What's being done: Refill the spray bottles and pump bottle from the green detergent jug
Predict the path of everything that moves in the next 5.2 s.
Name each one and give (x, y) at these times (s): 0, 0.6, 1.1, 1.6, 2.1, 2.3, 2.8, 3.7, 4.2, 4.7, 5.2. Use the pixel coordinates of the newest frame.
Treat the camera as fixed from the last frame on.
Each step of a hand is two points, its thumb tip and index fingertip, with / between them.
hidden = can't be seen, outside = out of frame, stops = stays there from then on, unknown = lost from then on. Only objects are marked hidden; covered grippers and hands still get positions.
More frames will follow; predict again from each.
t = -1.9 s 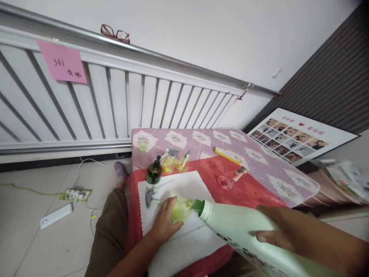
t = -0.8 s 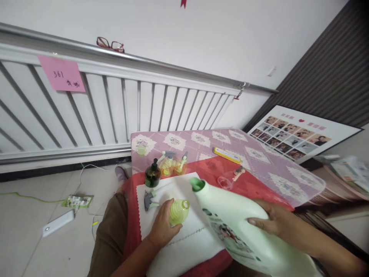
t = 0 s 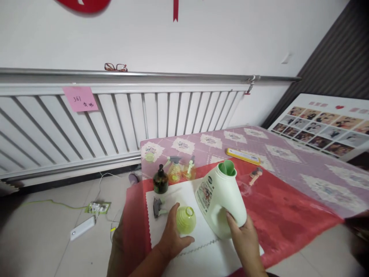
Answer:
gray and green trigger spray head: (159, 207) (157, 203) (159, 203) (160, 207) (173, 225) (187, 235) (207, 257) (243, 209) (206, 202) (198, 207) (197, 207)
left hand: (188, 238)/(177, 206) (158, 204)/(159, 195) (159, 204)/(161, 201) (159, 207)/(158, 205) (167, 213)/(173, 215) (176, 224)/(187, 223) (197, 240)/(207, 248) (179, 232)/(175, 208) (188, 231)/(183, 205) stops
right hand: (227, 213)/(231, 209) (227, 213)/(231, 211) (226, 214)/(229, 211) (240, 229)/(253, 218) (199, 234)/(198, 227) (191, 244)/(188, 224) (199, 251)/(195, 233) (223, 214)/(223, 207) (195, 209)/(194, 203) (190, 214)/(186, 205) (189, 214)/(186, 207)

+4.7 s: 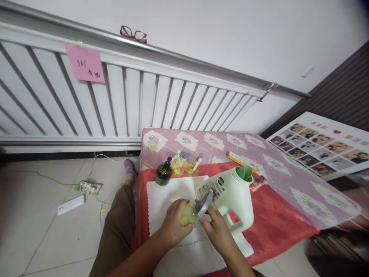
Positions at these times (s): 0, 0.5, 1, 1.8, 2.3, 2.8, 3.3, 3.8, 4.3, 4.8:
ribbed yellow-green spray bottle: (189, 214) (188, 214) (186, 217) (194, 219) (193, 219) (196, 220) (194, 220) (185, 216) stops
gray and green trigger spray head: (204, 205) (202, 205) (202, 208) (195, 208) (199, 212) stops
left hand: (190, 225)/(189, 202) (190, 225)/(190, 203) (187, 226)/(189, 201) (196, 216)/(198, 208) (198, 216)/(194, 206) (196, 214)/(199, 208) (193, 212)/(193, 205) (187, 223)/(186, 203) stops
right hand: (198, 212)/(194, 203) (197, 212)/(193, 204) (195, 213)/(197, 211) (192, 221)/(195, 210) (199, 219)/(196, 205) (192, 213)/(196, 201) (193, 215)/(195, 202) stops

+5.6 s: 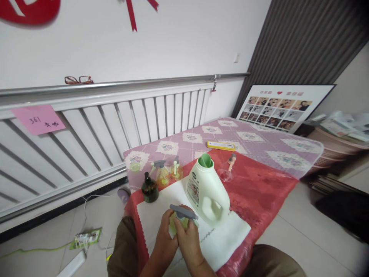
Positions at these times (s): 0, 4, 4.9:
ribbed yellow-green spray bottle: (175, 224) (248, 188) (248, 188)
gray and green trigger spray head: (184, 212) (256, 173) (256, 173)
left hand: (180, 229)/(174, 210) (174, 232)/(178, 228) (173, 231)/(177, 226)

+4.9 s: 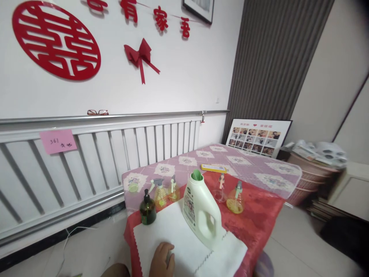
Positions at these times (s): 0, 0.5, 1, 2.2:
clear yellow-green spray bottle: (174, 194) (174, 194) (176, 195) (178, 232)
gray and green trigger spray head: (173, 183) (173, 183) (173, 182) (174, 206)
left hand: (169, 254)/(173, 248) (173, 201)/(173, 194) (179, 188)/(177, 186) (172, 221)/(172, 212)

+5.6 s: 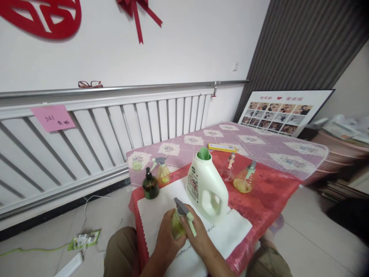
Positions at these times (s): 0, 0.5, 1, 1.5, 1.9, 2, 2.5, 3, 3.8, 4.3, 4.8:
gray and green trigger spray head: (184, 212) (185, 210) (185, 210) (183, 206) (186, 212) (191, 210) (196, 215) (203, 221) (166, 217) (151, 211) (151, 207)
left hand: (182, 232)/(175, 209) (182, 231)/(175, 209) (183, 231)/(176, 209) (183, 232)/(175, 209) (183, 231)/(175, 210) (182, 234)/(174, 210) (181, 235)/(173, 209) (181, 236)/(173, 209) (168, 227)/(160, 206) (150, 214)/(148, 202) (150, 205)/(149, 197)

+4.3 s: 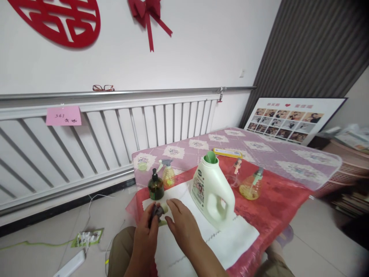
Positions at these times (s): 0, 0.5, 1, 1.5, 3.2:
pale green detergent jug: (212, 189) (212, 189) (212, 189) (212, 191) (232, 226)
left hand: (157, 214)/(154, 202) (156, 206)/(154, 198) (167, 219)/(162, 203) (186, 242)/(175, 209) (186, 239)/(175, 209)
right hand: (171, 216)/(165, 200) (187, 230)/(182, 217) (228, 222)/(233, 209) (224, 206)/(226, 199) (248, 214)/(243, 207)

